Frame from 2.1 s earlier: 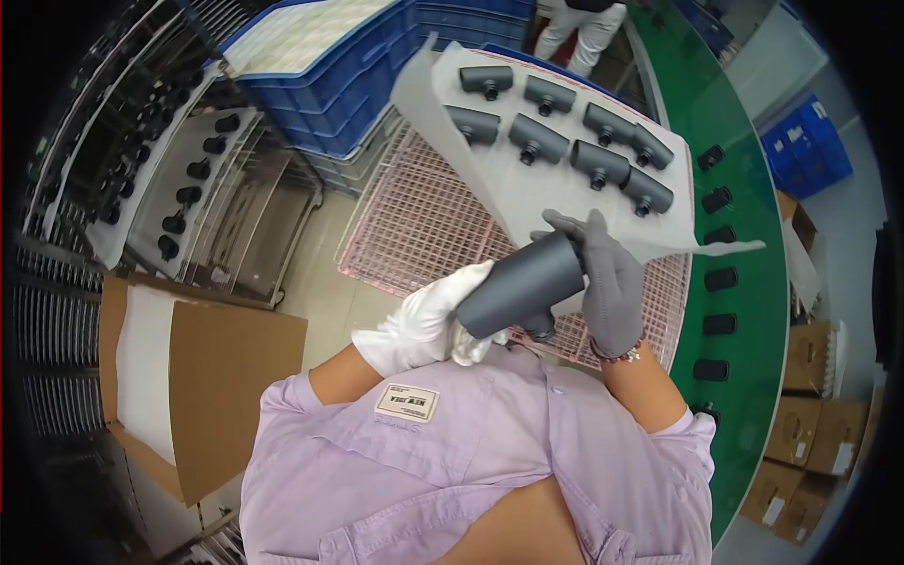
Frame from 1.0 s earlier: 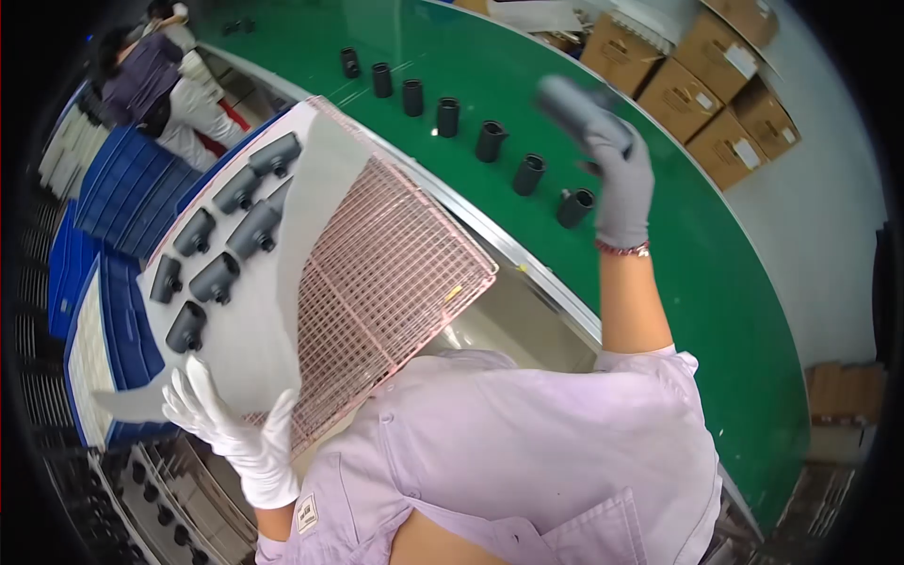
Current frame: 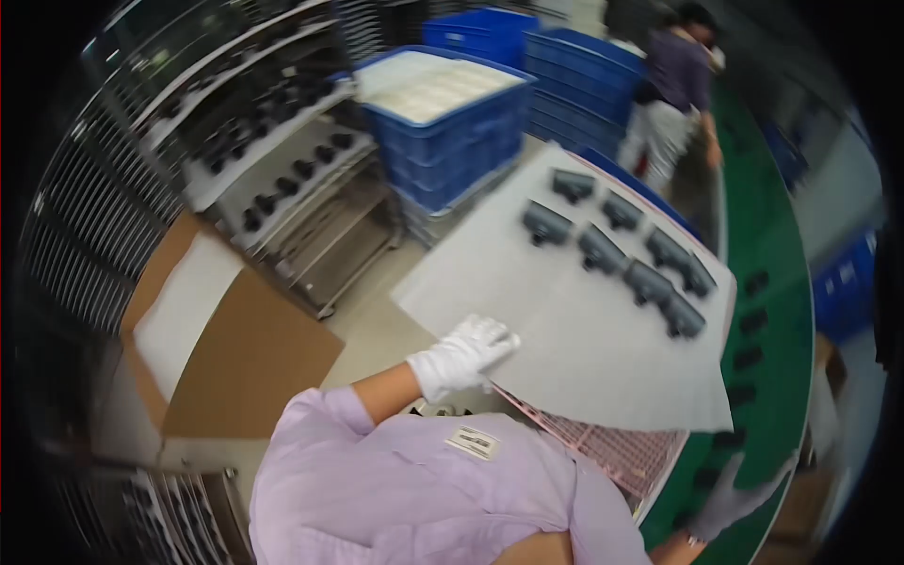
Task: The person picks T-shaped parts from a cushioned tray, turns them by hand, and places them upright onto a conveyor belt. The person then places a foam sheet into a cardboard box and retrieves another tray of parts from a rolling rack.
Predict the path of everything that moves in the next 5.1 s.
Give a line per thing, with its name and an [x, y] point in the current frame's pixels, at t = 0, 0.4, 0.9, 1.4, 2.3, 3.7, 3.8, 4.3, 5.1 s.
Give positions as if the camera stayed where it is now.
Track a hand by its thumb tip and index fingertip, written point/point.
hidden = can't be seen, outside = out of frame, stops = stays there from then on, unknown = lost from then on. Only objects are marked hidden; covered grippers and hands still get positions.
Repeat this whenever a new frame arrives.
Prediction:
dark gray T-shaped part: [685, 545] [708, 518] [739, 476] stops
dark gray T-shaped part: [682, 315] [682, 315] [682, 315] [682, 315] [685, 312] [697, 368] [702, 382] [699, 553] [705, 541]
white foam sheet: [579, 297] [584, 288] [599, 313] [580, 317] [582, 298] [573, 304] stops
left hand: [487, 383]/[515, 340] [493, 372]/[518, 355] [490, 374]/[527, 357] [485, 392]/[516, 360] [513, 352]/[494, 355] [671, 389]/[705, 299] [676, 391]/[708, 313] [630, 366]/[642, 345] [612, 348]/[617, 339]
right hand: [735, 460]/[782, 457] [654, 428]/[653, 398] [633, 458]/[636, 444] [610, 458]/[620, 446] [666, 318]/[684, 299] [696, 387]/[722, 351] [713, 398]/[733, 373] [702, 549]/[709, 561] [635, 280]/[650, 271]

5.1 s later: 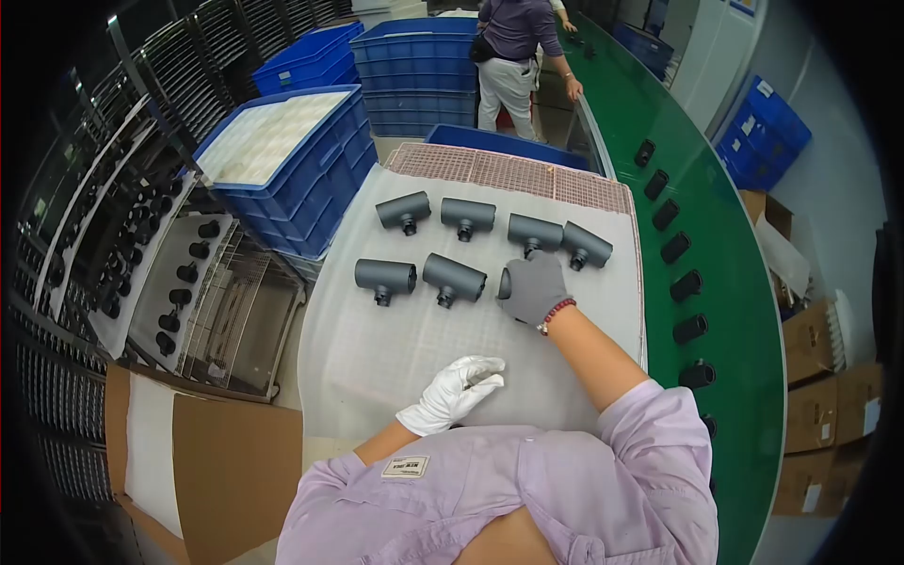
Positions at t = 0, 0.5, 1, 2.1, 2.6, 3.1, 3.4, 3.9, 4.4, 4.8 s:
dark gray T-shaped part: [707, 460] [709, 436] stops
dark gray T-shaped part: [523, 284] [554, 353] [563, 387] [720, 505] [703, 472] stops
dark gray T-shaped part: [586, 244] [586, 244] [586, 244] [586, 244] [586, 244] [587, 243] [580, 285] [577, 371] [607, 391] [708, 535]
left hand: [496, 383]/[500, 368] [522, 347]/[540, 346] [553, 406]/[540, 325] [524, 358]/[522, 341] [501, 361]/[504, 346] [435, 384]/[437, 371] [463, 368]/[471, 355] [551, 398]/[560, 326] [576, 423]/[574, 326] [546, 386]/[546, 323]
right hand: [501, 292]/[518, 272] [585, 334]/[569, 320] [581, 406]/[602, 342] [725, 497]/[734, 508] [732, 400]/[756, 394] [575, 249]/[587, 231] [597, 265]/[586, 259] [596, 368]/[602, 332] [630, 401]/[647, 363] [715, 523]/[724, 537]

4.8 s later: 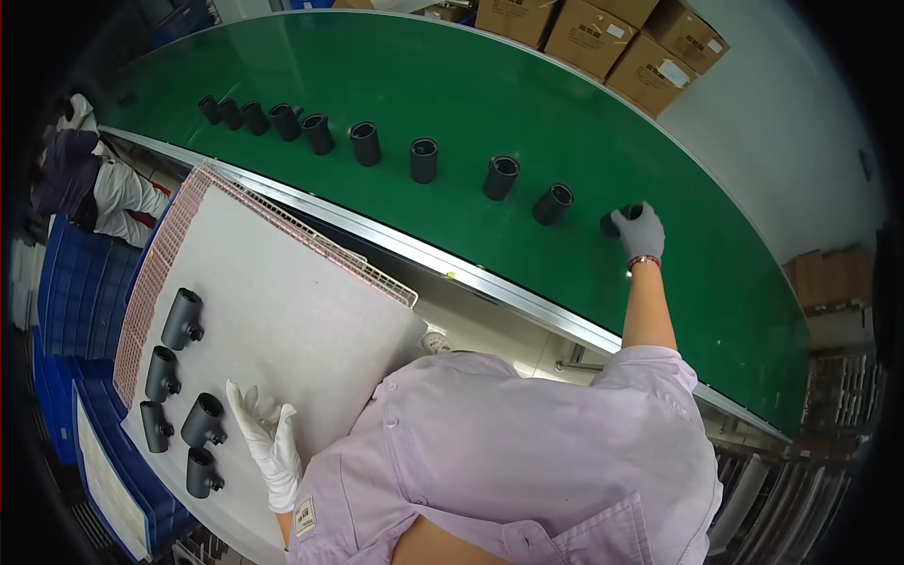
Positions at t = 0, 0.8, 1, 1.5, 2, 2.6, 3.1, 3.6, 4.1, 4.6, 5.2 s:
dark gray T-shaped part: [621, 222] [594, 227] [587, 228] [570, 231] stops
dark gray T-shaped part: [202, 420] [202, 420] [198, 424] [212, 476] [261, 457] [468, 214] [619, 250] [586, 245] stops
dark gray T-shaped part: [201, 472] [201, 472] [201, 472] [201, 472] [201, 472] [201, 472] [201, 472] [200, 474] [212, 447] [249, 471] [265, 466]
left hand: [289, 409]/[230, 384] [286, 484]/[245, 472] [282, 511]/[250, 498] [187, 522]/[203, 486] [265, 509]/[209, 486] [343, 424]/[293, 400] [369, 416]/[328, 378] [212, 454]/[164, 446] [215, 491]/[185, 472] [237, 536]/[182, 491] [261, 523]/[180, 483]
right hand: [611, 209]/[638, 201] [211, 438]/[178, 409] [200, 453]/[180, 425] [187, 479]/[184, 452] [256, 476]/[240, 432] [483, 250]/[508, 192] [616, 245]/[640, 235] [347, 373]/[317, 338] [250, 450]/[238, 407] [249, 508]/[195, 461] [262, 505]/[200, 461]

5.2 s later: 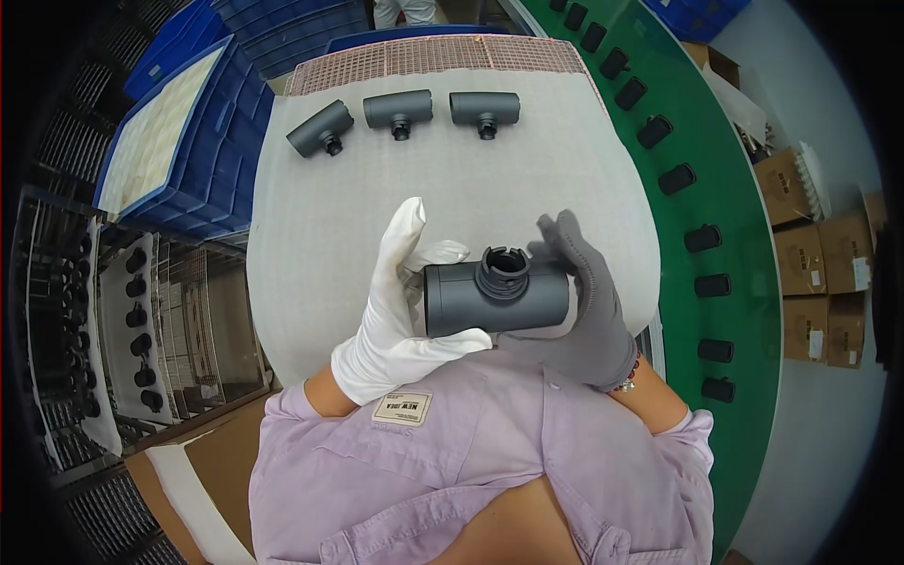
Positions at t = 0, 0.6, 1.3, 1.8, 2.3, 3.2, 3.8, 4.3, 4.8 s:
dark gray T-shaped part: [496, 297] [645, 323] [711, 418] [724, 415] [730, 396] stops
dark gray T-shaped part: [484, 109] [484, 109] [484, 109] [488, 104] [625, 213] [684, 308] [746, 441] [726, 411] [726, 411]
dark gray T-shaped part: [397, 109] [397, 109] [397, 109] [397, 109] [397, 109] [397, 109] [397, 109] [397, 109] [415, 103]
left hand: [488, 350]/[419, 206] [601, 347]/[615, 262] [586, 344]/[602, 286] [514, 122]/[513, 74] [639, 170]/[639, 141] [625, 301]/[653, 234] [588, 312]/[608, 266] [597, 271]/[602, 212] [447, 121]/[439, 93]
right hand: [502, 333]/[549, 235] [695, 347]/[692, 332] [712, 428]/[710, 423] [739, 412]/[737, 417] [690, 245]/[629, 233] [687, 340]/[726, 304] [743, 434]/[750, 447] [750, 407]/[762, 421] [571, 295]/[583, 254]

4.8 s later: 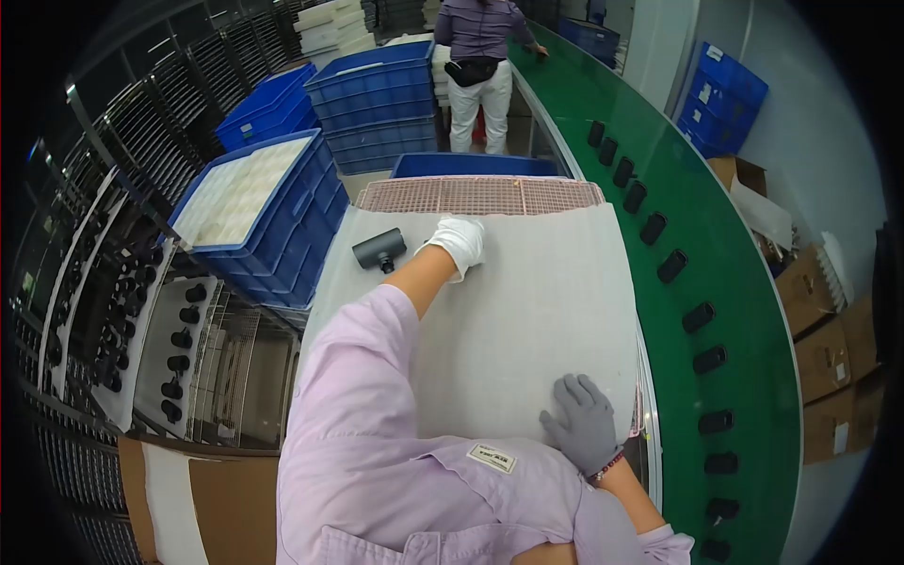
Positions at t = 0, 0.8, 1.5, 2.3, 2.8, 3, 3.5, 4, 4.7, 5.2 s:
dark gray T-shaped part: [455, 243] [574, 394] [778, 519] [729, 531] stops
dark gray T-shaped part: [379, 249] [379, 249] [379, 249] [379, 249] [395, 238] [464, 232] [599, 363] [612, 387] [785, 518] outside
left hand: [477, 263]/[474, 237] [566, 392]/[568, 333] [559, 410]/[583, 373] [561, 357]/[555, 309] [420, 243]/[408, 207] [465, 212]/[458, 195] [585, 352]/[596, 307] [578, 410]/[599, 330] [576, 396]/[600, 357] unknown
right hand: [554, 414]/[569, 381] [573, 417]/[620, 370] [774, 516]/[783, 533] [689, 431]/[703, 412] [560, 387]/[564, 367] [562, 386]/[566, 367] [615, 374]/[608, 362] [600, 413]/[644, 361] [776, 515]/[785, 528] [717, 561]/outside

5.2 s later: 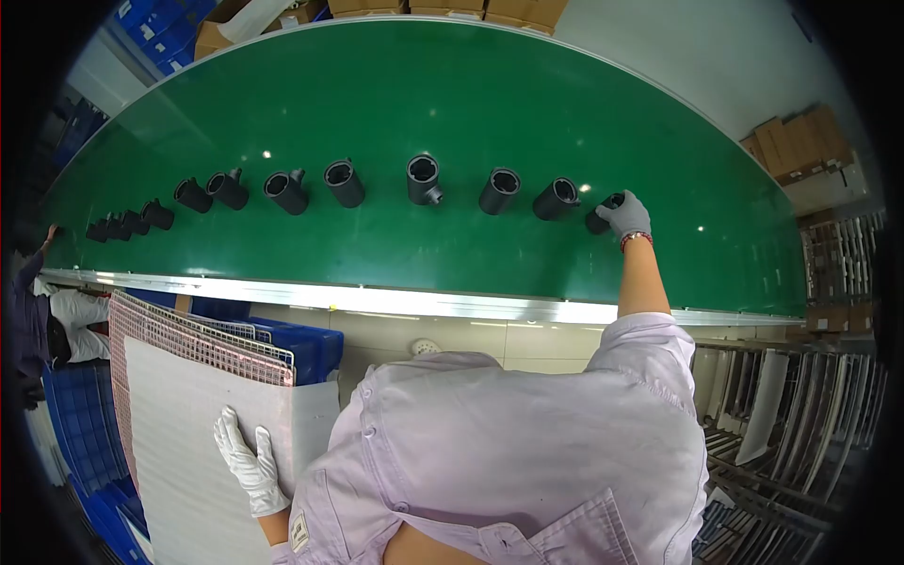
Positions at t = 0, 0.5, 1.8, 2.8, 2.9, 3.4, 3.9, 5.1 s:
dark gray T-shaped part: [605, 215] [573, 259] [592, 222] [631, 184] [613, 198] [675, 192] [613, 203] hidden
white foam sheet: [219, 459] [232, 451] [228, 385] [226, 423] [219, 441] [217, 484] [232, 475] [299, 542]
right hand: [599, 211]/[622, 196] [347, 307]/[349, 250] [587, 198]/[606, 192] [612, 190]/[619, 157] [605, 200]/[605, 171] [653, 211]/[671, 179] [604, 209]/[604, 180] outside

